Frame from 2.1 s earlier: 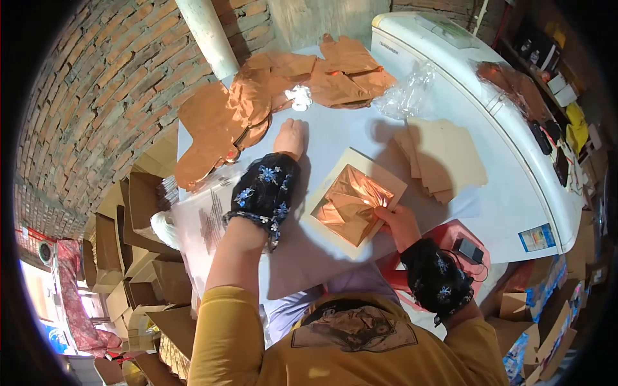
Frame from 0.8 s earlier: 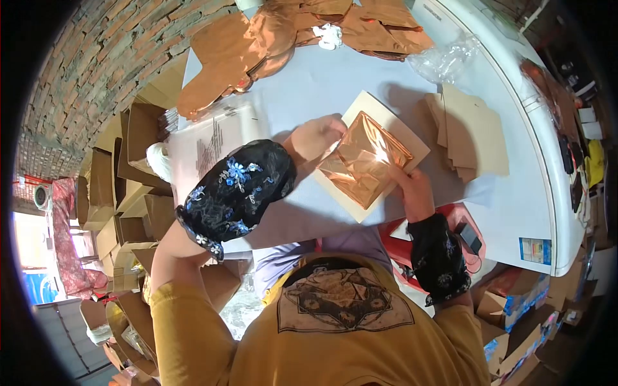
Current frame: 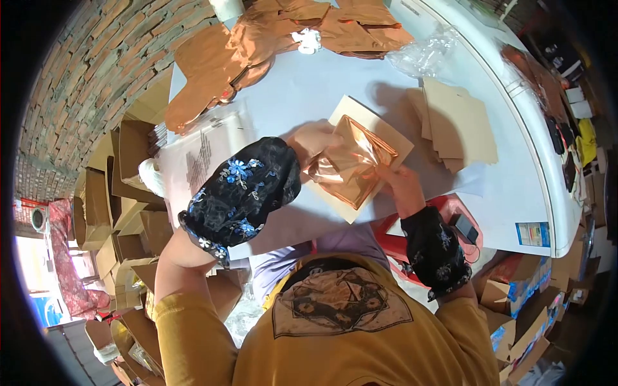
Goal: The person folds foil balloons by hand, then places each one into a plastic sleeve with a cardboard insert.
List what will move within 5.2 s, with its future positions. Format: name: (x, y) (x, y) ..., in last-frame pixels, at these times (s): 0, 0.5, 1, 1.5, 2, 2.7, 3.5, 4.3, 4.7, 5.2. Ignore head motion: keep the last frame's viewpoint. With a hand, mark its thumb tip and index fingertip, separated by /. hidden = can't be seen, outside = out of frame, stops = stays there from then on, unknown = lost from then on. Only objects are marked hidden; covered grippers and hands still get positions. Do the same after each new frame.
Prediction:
folded copper foil balloon: (351, 162) (362, 166) (366, 167) (354, 164) (378, 153) (371, 207) (369, 192) (364, 191) (366, 192) (369, 203)
tan cardboard insert: (354, 158) (362, 162) (365, 164) (354, 161) (377, 154) (368, 203) (370, 189) (365, 189) (368, 190) (371, 202)
clear plastic sleeve with printed warning: (201, 162) (201, 162) (201, 162) (209, 169) (213, 175) (301, 148) (303, 147) (300, 146) (303, 144) (316, 144)
left hand: (349, 138)/(349, 139) (347, 141)/(347, 119) (354, 144)/(344, 113) (225, 178)/(205, 163) (242, 173)/(241, 164) (317, 153)/(316, 148) (322, 159)/(323, 155) (318, 185)/(314, 168) (307, 194)/(307, 183) (310, 194)/(313, 178)
right hand: (379, 165)/(371, 165) (380, 168)/(375, 172) (381, 171)/(377, 169) (382, 168)/(378, 167) (410, 166)/(404, 162) (401, 209)/(392, 204) (400, 192)/(393, 194) (392, 193)/(387, 193) (393, 196)/(387, 195) (396, 213)/(389, 211)

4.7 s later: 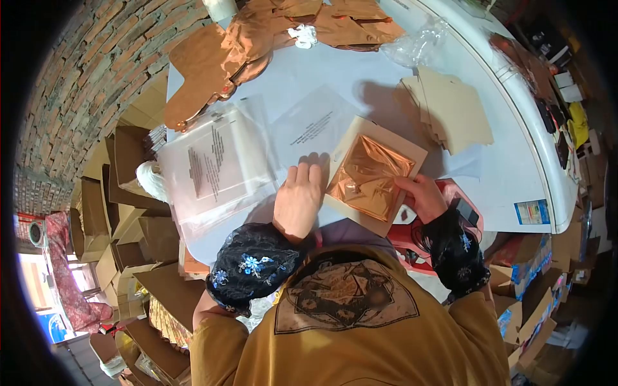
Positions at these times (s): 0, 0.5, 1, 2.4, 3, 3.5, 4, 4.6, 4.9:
folded copper foil balloon: (372, 178) (375, 188) (376, 191) (382, 189) (385, 185) (383, 180) (372, 164) (366, 155) (371, 155)
tan cardboard insert: (373, 175) (377, 187) (378, 190) (383, 187) (387, 183) (385, 178) (371, 162) (366, 153) (371, 153)
clear plastic sleeve with printed warning: (311, 130) (323, 129) (323, 131) (329, 134) (334, 123) (334, 120) (324, 123) (317, 120) (326, 121)
left hand: (315, 181)/(315, 169) (318, 181)/(321, 164) (315, 181)/(318, 167) (326, 193)/(332, 166) (337, 189)/(338, 170) (331, 168)/(329, 160) (342, 172)/(336, 169) (322, 141)/(309, 117) (334, 140)/(317, 116)
right hand: (398, 179)/(392, 179) (403, 195)/(395, 195) (406, 196)/(398, 195) (409, 197)/(401, 194) (412, 193)/(405, 190) (410, 188)/(403, 187) (394, 168)/(388, 168) (390, 158)/(387, 156) (394, 157)/(390, 158)

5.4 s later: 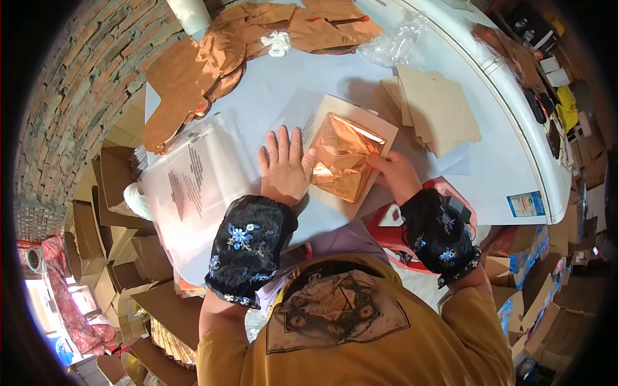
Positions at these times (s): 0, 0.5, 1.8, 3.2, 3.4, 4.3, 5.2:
folded copper foil balloon: (345, 156) (339, 150) (332, 155) (318, 171) (318, 170) (318, 163) (321, 195)
tan cardboard insert: (345, 154) (339, 149) (333, 153) (317, 169) (317, 167) (316, 158) (318, 190)
clear plastic sleeve with printed warning: (307, 137) (313, 142) (328, 146) (315, 163) (315, 161) (314, 153) (317, 187)
left hand: (310, 154)/(293, 132) (278, 148)/(264, 127) (313, 191)/(286, 160) (308, 214)/(282, 178) (306, 214)/(285, 180) (296, 203)/(285, 172) (305, 238)/(284, 220)
right hand: (368, 156)/(364, 156) (367, 150)/(363, 153) (387, 148)/(384, 135) (357, 206)/(359, 156) (358, 207)/(361, 157) (364, 190)/(364, 158) (373, 218)/(367, 186)

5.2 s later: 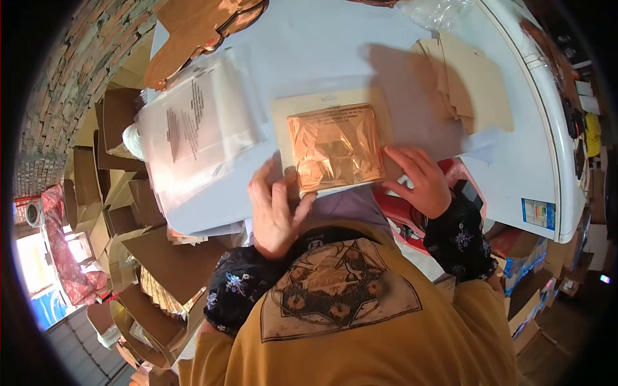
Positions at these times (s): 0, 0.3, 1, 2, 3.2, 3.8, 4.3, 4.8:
folded copper foil balloon: (335, 148) (339, 143) (338, 147) (348, 155) (361, 170) (368, 174) (373, 175) (374, 181)
tan cardboard insert: (333, 142) (336, 137) (336, 140) (346, 147) (356, 160) (355, 165) (359, 167) (358, 174)
clear plastic sleeve with printed warning: (332, 138) (335, 135) (335, 136) (345, 144) (356, 160) (355, 165) (359, 167) (358, 174)
left hand: (309, 195)/(289, 170) (312, 194)/(293, 156) (306, 195)/(294, 161) (323, 209)/(314, 177) (304, 135)/(303, 138) (313, 132)/(316, 148) (314, 130)/(322, 147) (317, 119)/(324, 128)
right hand: (389, 185)/(390, 147) (388, 183)/(396, 139) (393, 175)/(394, 143) (386, 183)/(382, 178) (402, 179)/(396, 172) (407, 173)/(402, 170) (412, 174)/(407, 171) (411, 174)/(402, 167)

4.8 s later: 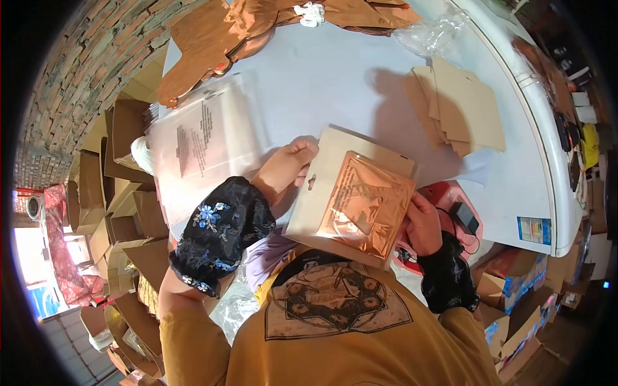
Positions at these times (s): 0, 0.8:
left hand: (316, 145)/(321, 154) (320, 128)/(333, 134)

